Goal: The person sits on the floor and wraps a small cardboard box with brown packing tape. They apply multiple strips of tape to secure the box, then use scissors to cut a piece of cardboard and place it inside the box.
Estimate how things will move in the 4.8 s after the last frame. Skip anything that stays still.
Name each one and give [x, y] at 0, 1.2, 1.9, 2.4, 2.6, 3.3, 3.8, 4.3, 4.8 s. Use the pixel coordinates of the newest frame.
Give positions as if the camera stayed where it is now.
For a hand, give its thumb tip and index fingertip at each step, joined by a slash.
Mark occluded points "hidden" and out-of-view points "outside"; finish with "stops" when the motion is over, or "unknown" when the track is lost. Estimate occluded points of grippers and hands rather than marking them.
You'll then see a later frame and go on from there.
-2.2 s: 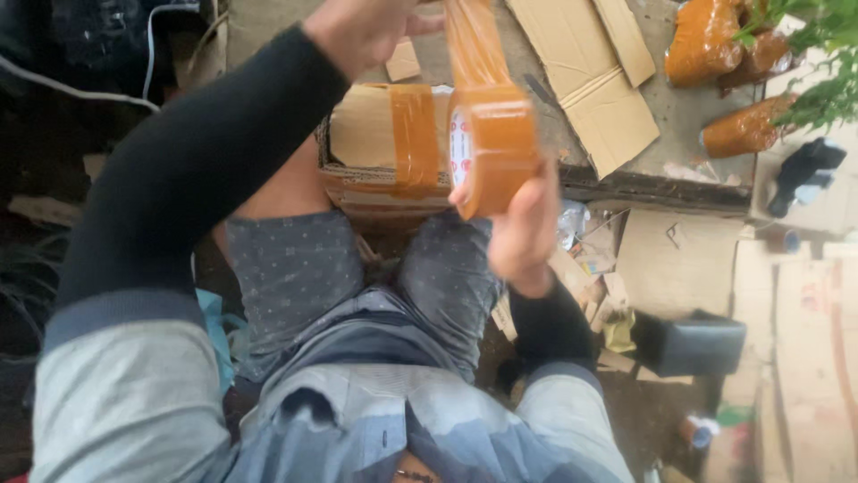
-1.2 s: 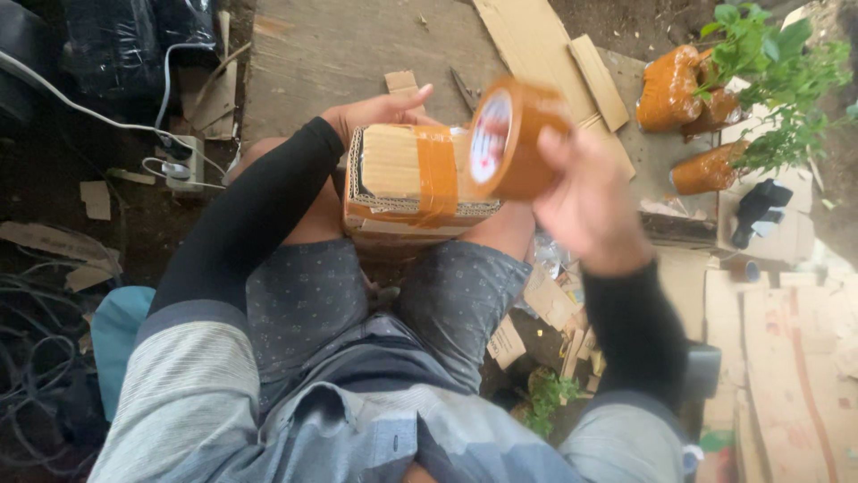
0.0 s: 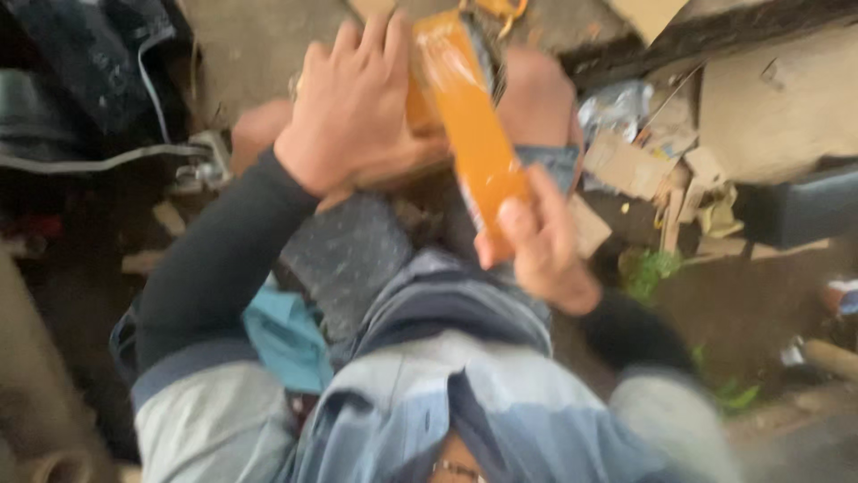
brown packing tape roll: [496, 208] [472, 194] [466, 185] [479, 194] [486, 194] [474, 208] [420, 248] [396, 77] outside
small taped cardboard box: [418, 91] [389, 84] [388, 90] [388, 90] [388, 90] [392, 95] [381, 86] [381, 86] [410, 82]
small dark cutter blade: hidden outside [594, 8] [578, 0] outside outside outside hidden hidden
left hand: [443, 144]/[400, 19] [431, 175]/[481, 128] [459, 234]/[434, 170] [496, 225]/[462, 161] [504, 226]/[467, 154] [489, 252]/[471, 179] [447, 311]/[418, 189] outside [285, 6]/[344, 32]
right hand: [510, 203]/[498, 188] outside [599, 9]/[598, 3] [506, 156]/[483, 139] [571, 90]/[564, 89] [446, 150]/[466, 21] [464, 204]/[474, 151] [415, 110]/[370, 95] outside

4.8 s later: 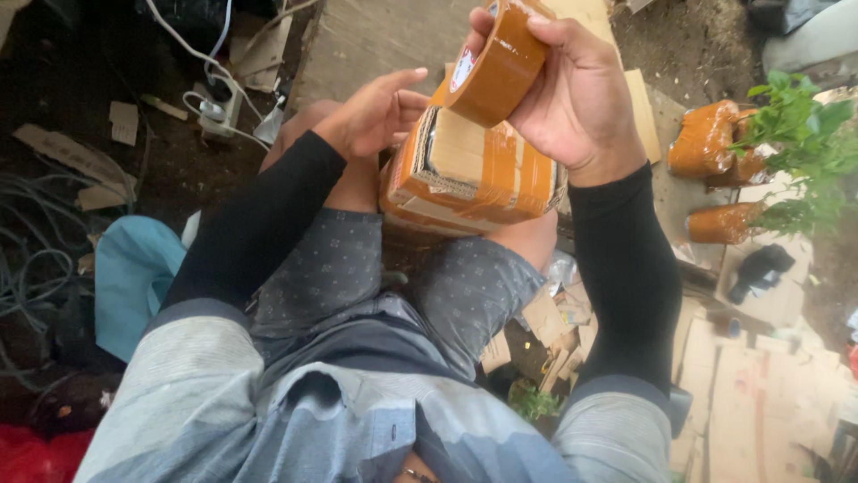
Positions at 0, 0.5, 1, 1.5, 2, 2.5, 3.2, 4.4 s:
brown packing tape roll: [496, 64] [487, 112] [469, 246] [400, 267] [395, 250] [415, 253] [400, 254] [406, 266]
small taped cardboard box: [472, 172] [444, 178] [490, 174] [477, 178] [460, 167] [466, 170] stops
small dark cutter blade: hidden hidden hidden hidden hidden [570, 165] [646, 219] [443, 223]
left hand: [419, 68]/[442, 109] [417, 109]/[449, 98] [436, 201]/[451, 116] [431, 205]/[463, 191] [374, 212]/[419, 208] [423, 211]/[451, 107] [410, 270]/[407, 217] [427, 284]/[432, 225]
right hand: [540, 25]/[494, 8] [518, 109]/[471, 100] [491, 247]/[469, 219] [408, 269]/[398, 250] [547, 241]/[529, 245] [554, 172]/[567, 168] [613, 230]/[636, 233] [443, 239]/[496, 207]

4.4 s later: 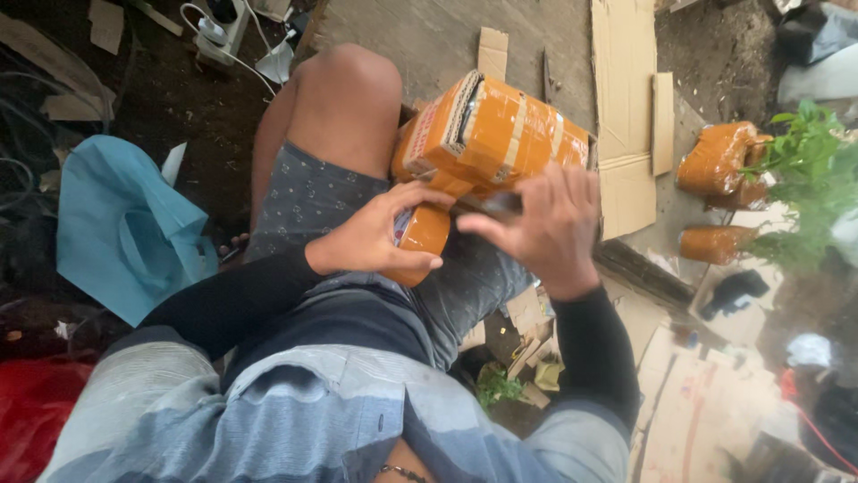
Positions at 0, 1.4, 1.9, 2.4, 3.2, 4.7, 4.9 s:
brown packing tape roll: [417, 241] [378, 280] [358, 258] [366, 243] [395, 113] [473, 64] [478, 65]
small taped cardboard box: [493, 138] [493, 138] [490, 137] [477, 169] [498, 163] stops
small dark cutter blade: [485, 208] hidden hidden hidden hidden [609, 164] [609, 164]
left hand: [437, 264]/[452, 203] [419, 254]/[419, 260] [387, 202]/[392, 210] [399, 184]/[402, 193] [395, 1]/[410, 9] [482, 18]/[481, 19] [484, 16]/[483, 18]
right hand: [462, 219]/[526, 195] [598, 175]/[623, 145] [522, 186]/[579, 108] [476, 218]/[567, 187] [493, 221]/[600, 189] [465, 105]/[458, 93] [469, 104]/[459, 85]

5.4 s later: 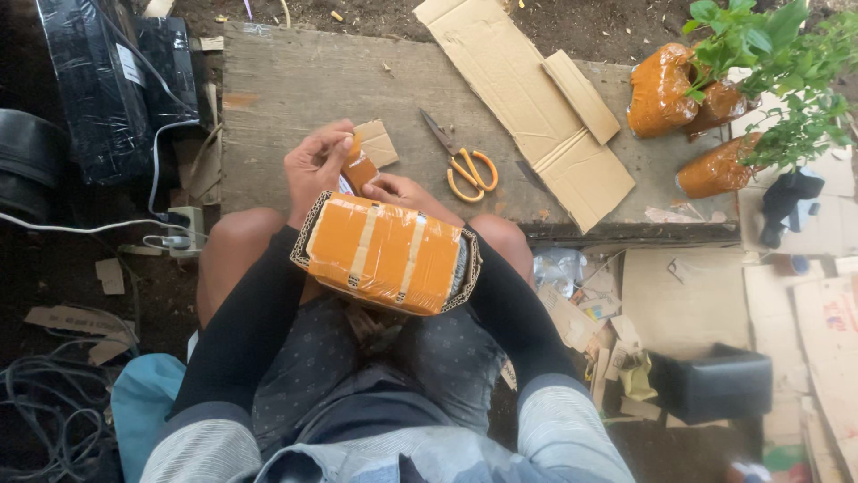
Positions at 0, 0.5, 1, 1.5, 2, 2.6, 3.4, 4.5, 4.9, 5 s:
brown packing tape roll: [355, 166] [356, 169] [362, 167] [368, 103] [400, 145] [395, 144] [381, 179] [398, 219] [552, 262] [542, 276]
small taped cardboard box: [386, 254] [386, 254] [386, 254] [386, 254] [386, 254] [386, 254] [377, 265] [367, 280] [403, 282] [404, 277]
left hand: [347, 141]/[349, 137] [353, 145]/[353, 137] [355, 141]/[353, 134] [321, 5]/[317, 1] [313, 127]/[316, 112] [288, 122]/[267, 77] [326, 177]/[339, 177] [331, 184]/[356, 182] [346, 188]/[360, 193] [348, 188]/[360, 193]
right hand: [363, 190]/[365, 200] [364, 192]/[354, 187] [369, 201]/[363, 165] [389, 159]/[400, 109] [413, 223]/[412, 143] [423, 192]/[427, 175] [310, 157]/[325, 169] [419, 194]/[398, 184] [536, 239]/[532, 253] [542, 250]/[540, 267]

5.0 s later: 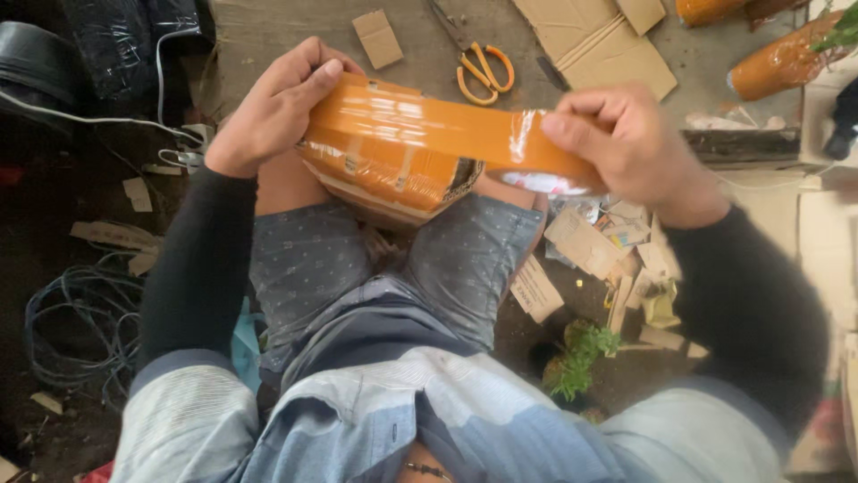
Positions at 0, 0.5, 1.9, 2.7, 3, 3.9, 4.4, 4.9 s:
brown packing tape roll: [547, 156] [520, 187] [329, 255] [347, 264] [360, 261] [370, 276] [371, 272] [384, 265]
small taped cardboard box: [391, 154] [395, 146] [220, 132] [240, 142] [246, 152] [276, 160] [264, 154] [267, 159]
left hand: [336, 66]/[352, 77] [343, 69]/[342, 79] [300, 203]/[267, 125] [308, 189]/[295, 148] [314, 201]/[325, 177] [312, 238]/[352, 203] [311, 267]/[340, 227] [384, 315]/[351, 252]
right hand: [547, 122]/[546, 148] [533, 165]/[533, 186] [332, 269]/[333, 243] [342, 282]/[352, 265] [358, 277]/[357, 256] [397, 231]/[386, 231] [324, 216]/[306, 149] [332, 219]/[312, 156]

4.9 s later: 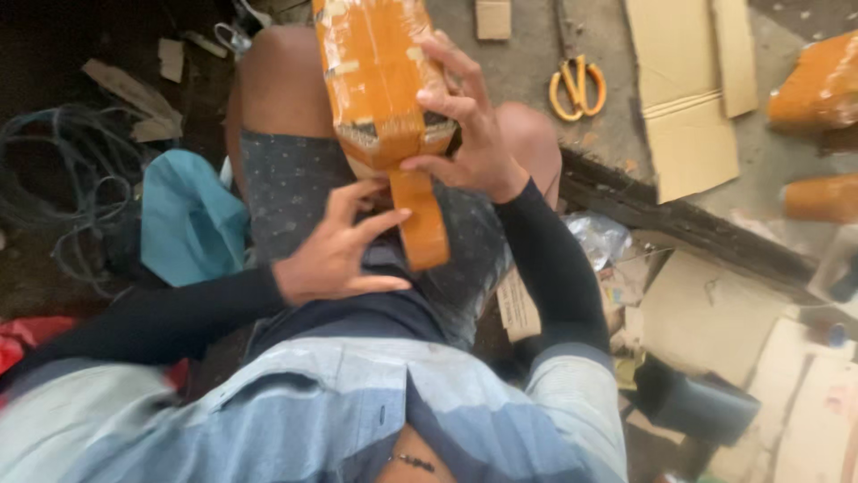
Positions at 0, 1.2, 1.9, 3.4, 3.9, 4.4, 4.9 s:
brown packing tape roll: [424, 235] [433, 262] [444, 271] [448, 260] [445, 262] [443, 258] [421, 269]
small taped cardboard box: [382, 83] [421, 112] [421, 112] [421, 112] [421, 112] [421, 112] [424, 105]
small dark cutter blade: hidden [604, 129] [615, 137] [477, 212] [655, 125] [624, 135] [624, 135]
left hand: [401, 282]/[400, 209] [429, 306]/[438, 218] [436, 315]/[446, 225] [442, 311]/[454, 224] [440, 314]/[463, 219] [440, 308]/[456, 212] [412, 301]/[443, 233]
right hand: [396, 169]/[415, 100] [610, 131]/[620, 129] [611, 143]/[636, 125] [507, 236]/[495, 215] [662, 139]/[683, 140] [456, 205]/[495, 90] [451, 212]/[469, 95]

